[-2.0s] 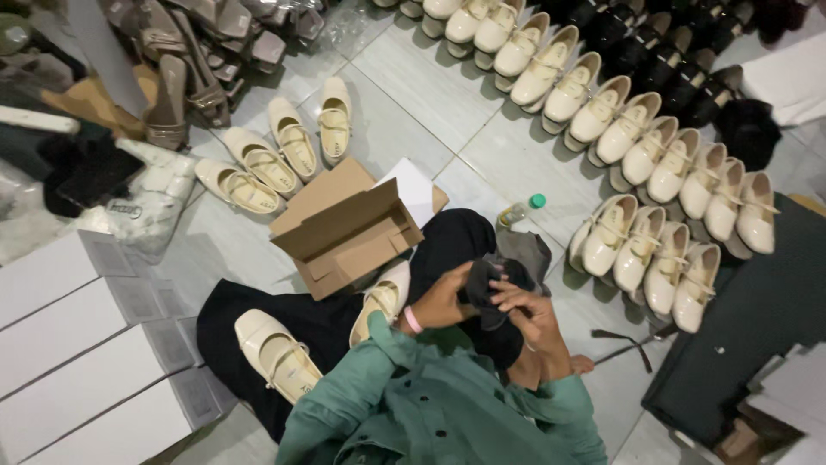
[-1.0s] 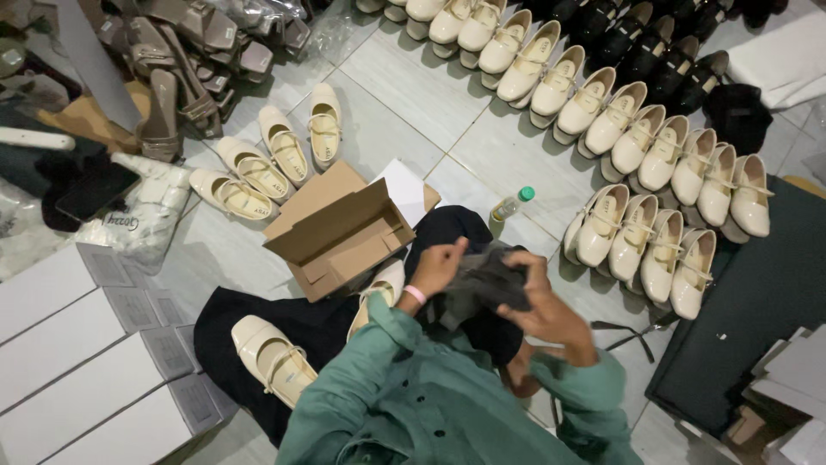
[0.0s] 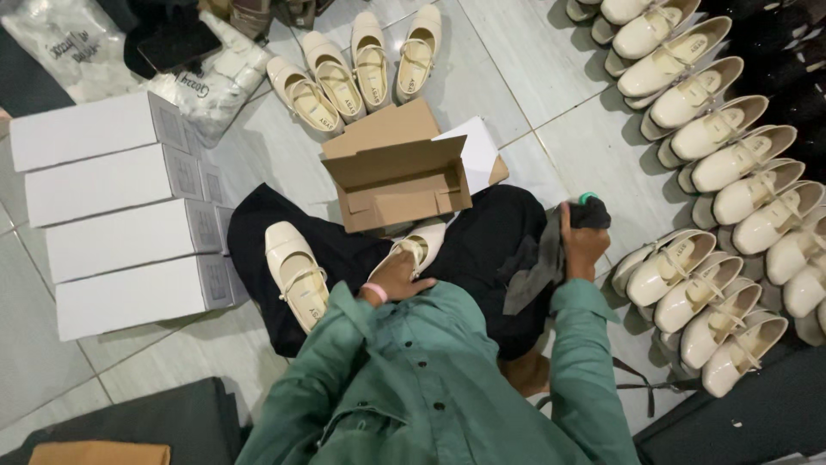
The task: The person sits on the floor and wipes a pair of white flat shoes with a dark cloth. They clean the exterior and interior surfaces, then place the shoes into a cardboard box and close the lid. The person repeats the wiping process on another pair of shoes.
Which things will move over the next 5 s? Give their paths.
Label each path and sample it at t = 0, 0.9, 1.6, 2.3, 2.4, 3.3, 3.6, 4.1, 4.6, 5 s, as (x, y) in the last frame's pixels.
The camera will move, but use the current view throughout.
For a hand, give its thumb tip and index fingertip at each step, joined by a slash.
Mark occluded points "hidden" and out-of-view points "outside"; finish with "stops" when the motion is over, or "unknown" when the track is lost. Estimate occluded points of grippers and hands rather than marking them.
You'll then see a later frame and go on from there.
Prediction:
cream flat shoe with strap: (410, 254) (413, 246) (347, 264) (403, 270) (402, 272) (397, 279) (413, 274) (427, 260) (410, 257) (415, 247)
dark gray cloth: (549, 252) (587, 255) (582, 234) (516, 270) (514, 289) (503, 265) (520, 267) (525, 275) (513, 268) (526, 273)
small clear bottle with green cap: (585, 203) (660, 228) (615, 210) (591, 205) stops
left hand: (435, 281)/(417, 262) (381, 247)/(428, 205) (350, 202)/(421, 175) (392, 233)/(455, 226) (395, 236)/(455, 229) (442, 294)/(456, 251) (439, 335)/(447, 280) (431, 338)/(445, 284) (416, 333)/(440, 295) (434, 294)/(445, 274)
right hand: (569, 202)/(590, 198) (678, 247)/(661, 225) (612, 197)/(626, 200) (463, 321)/(468, 303) (466, 358)/(464, 338) (472, 282)/(489, 265) (469, 285)/(479, 268) (500, 283)/(512, 270) (471, 297)/(486, 282) (463, 253)/(478, 257)

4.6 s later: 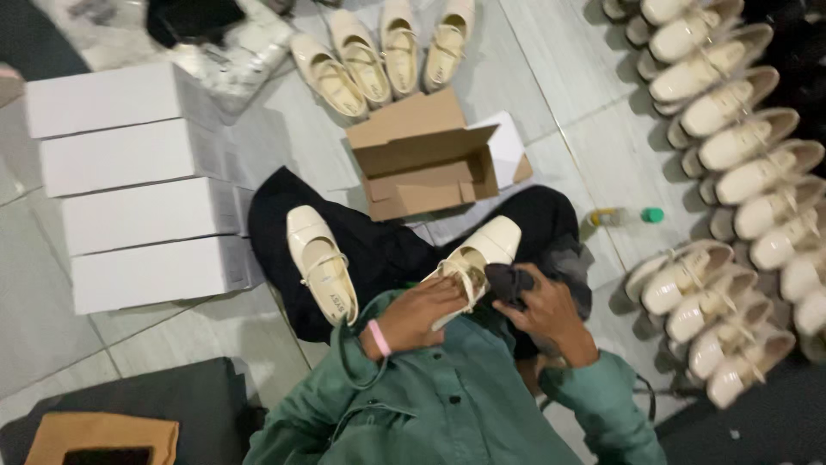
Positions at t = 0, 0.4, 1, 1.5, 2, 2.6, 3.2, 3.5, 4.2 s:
cream flat shoe with strap: (472, 264) (477, 248) (462, 247) (457, 249) (453, 255) (440, 249) (437, 252) (430, 250) (430, 246)
dark gray cloth: (542, 278) (555, 286) (558, 278) (549, 272) (558, 251) (543, 265) (525, 281) (530, 288) (528, 298)
left hand: (441, 335)/(470, 299) (462, 298)/(476, 279) (429, 247)/(477, 222) (451, 252)/(491, 231) (482, 287)/(484, 230) (496, 291)/(486, 229) (472, 268)/(460, 245) (475, 273)/(476, 257) (485, 270)/(453, 229)
right hand: (497, 303)/(513, 289) (492, 258)/(506, 264) (494, 258)/(509, 267) (497, 265)/(505, 266) (510, 238)/(520, 260) (493, 255)/(505, 259) (443, 284)/(458, 277) (445, 289)/(455, 283) (527, 267)/(544, 276)

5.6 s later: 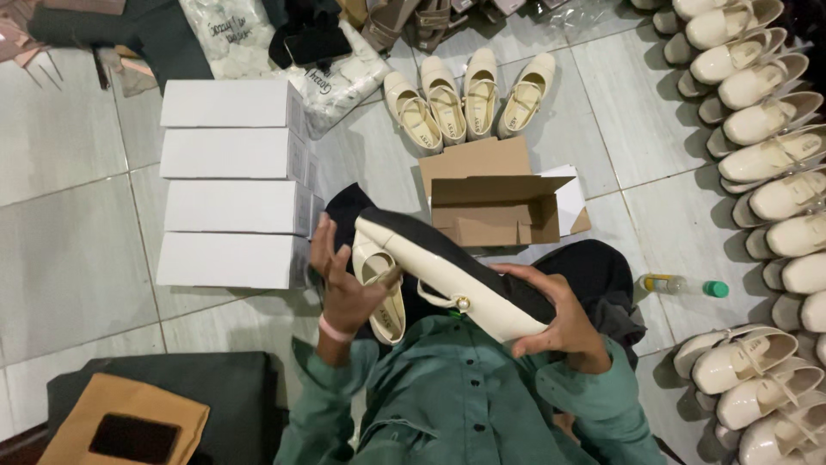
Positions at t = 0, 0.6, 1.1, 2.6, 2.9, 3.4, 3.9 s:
cream flat shoe with strap: (454, 275) (448, 300) (458, 307) (485, 236) (479, 232) (458, 236) (462, 244)
left hand: (400, 265)/(343, 248) (384, 259)/(356, 250) (401, 247)/(384, 272) (441, 282)/(416, 230) (408, 271)/(410, 231) (390, 288)/(388, 237) (382, 285)/(395, 243)
right hand: (512, 359)/(499, 270) (518, 373)/(485, 283) (546, 370)/(497, 290) (556, 244)/(509, 260) (447, 286)/(448, 291) (392, 307)/(387, 275) (414, 305)/(409, 282)

